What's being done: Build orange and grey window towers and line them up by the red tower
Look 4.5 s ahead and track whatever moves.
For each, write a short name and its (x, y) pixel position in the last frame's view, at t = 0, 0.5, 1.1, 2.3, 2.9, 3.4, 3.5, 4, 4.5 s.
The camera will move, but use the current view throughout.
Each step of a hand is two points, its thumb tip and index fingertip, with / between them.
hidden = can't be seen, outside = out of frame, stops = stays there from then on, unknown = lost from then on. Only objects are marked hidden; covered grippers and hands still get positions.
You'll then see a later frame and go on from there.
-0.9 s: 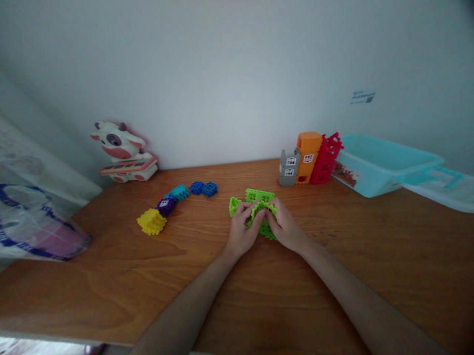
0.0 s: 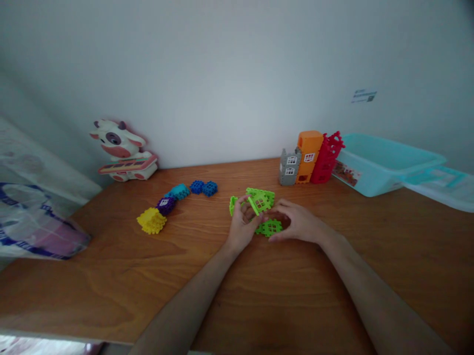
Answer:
green window panel assembly: (253, 205) (246, 207) (252, 211) (259, 214) (259, 209) (265, 205) stops
green square window panel: hidden (275, 210) (276, 199) (270, 206) hidden hidden hidden hidden hidden
left hand: (265, 213)/(250, 198) (263, 213)/(245, 207) (267, 215)/(255, 203) (261, 224)/(258, 199) (270, 220)/(264, 203) (264, 213)/(261, 196) (264, 214)/(262, 198) stops
right hand: (270, 237)/(265, 216) (270, 216)/(271, 208) (270, 202)/(269, 202) (267, 207)/(271, 216) (270, 216)/(263, 199) (271, 211)/(267, 196) (271, 211)/(266, 196) (272, 212)/(266, 196) (270, 214)/(262, 199)

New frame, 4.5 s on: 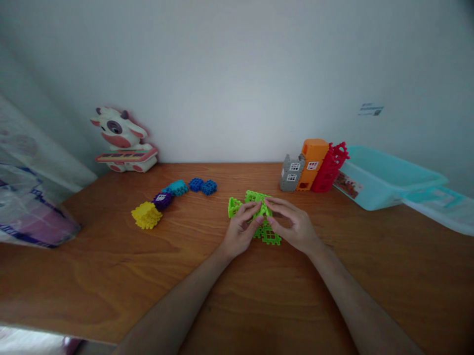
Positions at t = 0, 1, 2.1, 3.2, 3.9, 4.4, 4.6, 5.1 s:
green window panel assembly: (264, 211) (263, 211) (263, 210) (269, 220) (281, 206) (282, 204) (279, 205) (271, 212)
short green triangular block: (234, 206) (234, 206) (234, 206) (234, 206) (234, 206) (236, 207) (235, 208) (244, 215)
left hand: (262, 218)/(265, 204) (261, 215)/(265, 203) (257, 216)/(262, 201) (261, 214)/(263, 214) (238, 203)/(228, 190) (239, 210)/(236, 201) (228, 191)/(241, 203) (244, 202)/(248, 206)
right hand: (269, 219)/(263, 204) (266, 222)/(262, 206) (264, 219)/(262, 202) (268, 210)/(265, 210) (285, 197)/(280, 194) (287, 195)/(281, 195) (282, 197)/(280, 198) (273, 202)/(275, 204)

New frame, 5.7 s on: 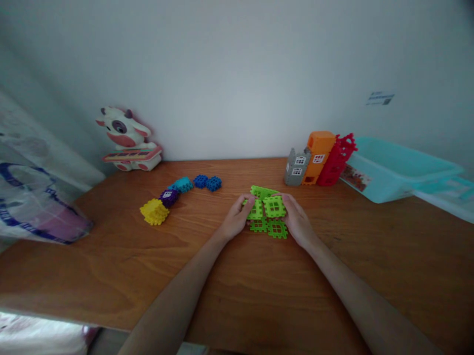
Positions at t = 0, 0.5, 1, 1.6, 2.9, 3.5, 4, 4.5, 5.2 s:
green window panel assembly: (274, 207) (274, 210) (270, 212) (270, 209) (293, 201) (285, 207) (291, 200) (289, 198) (287, 202)
long green triangular window block: (265, 192) (265, 192) (265, 192) (265, 192) (265, 192) (259, 198) (249, 197) (242, 197) (248, 203)
left hand: (255, 198)/(257, 202) (255, 199)/(261, 204) (252, 201)/(259, 207) (255, 202)/(259, 197) (251, 197)/(247, 190) (258, 201)/(246, 186) (247, 192)/(245, 193) (239, 192)/(236, 191) (248, 198)/(243, 196)
right hand: (284, 195)/(273, 198) (284, 197)/(277, 203) (283, 200)/(274, 204) (284, 198)/(274, 200) (291, 190)/(287, 191) (281, 196)/(275, 198) (288, 189)/(286, 193) (287, 200)/(287, 195) (289, 192)/(290, 195)

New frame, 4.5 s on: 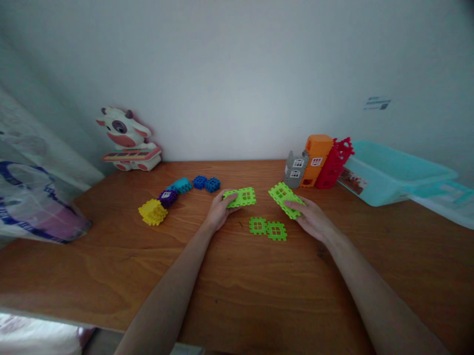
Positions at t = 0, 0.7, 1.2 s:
long green triangular window block: (240, 198) (246, 204) (247, 206)
left hand: (238, 194)/(235, 192) (246, 199)/(242, 197) (248, 199)/(245, 199)

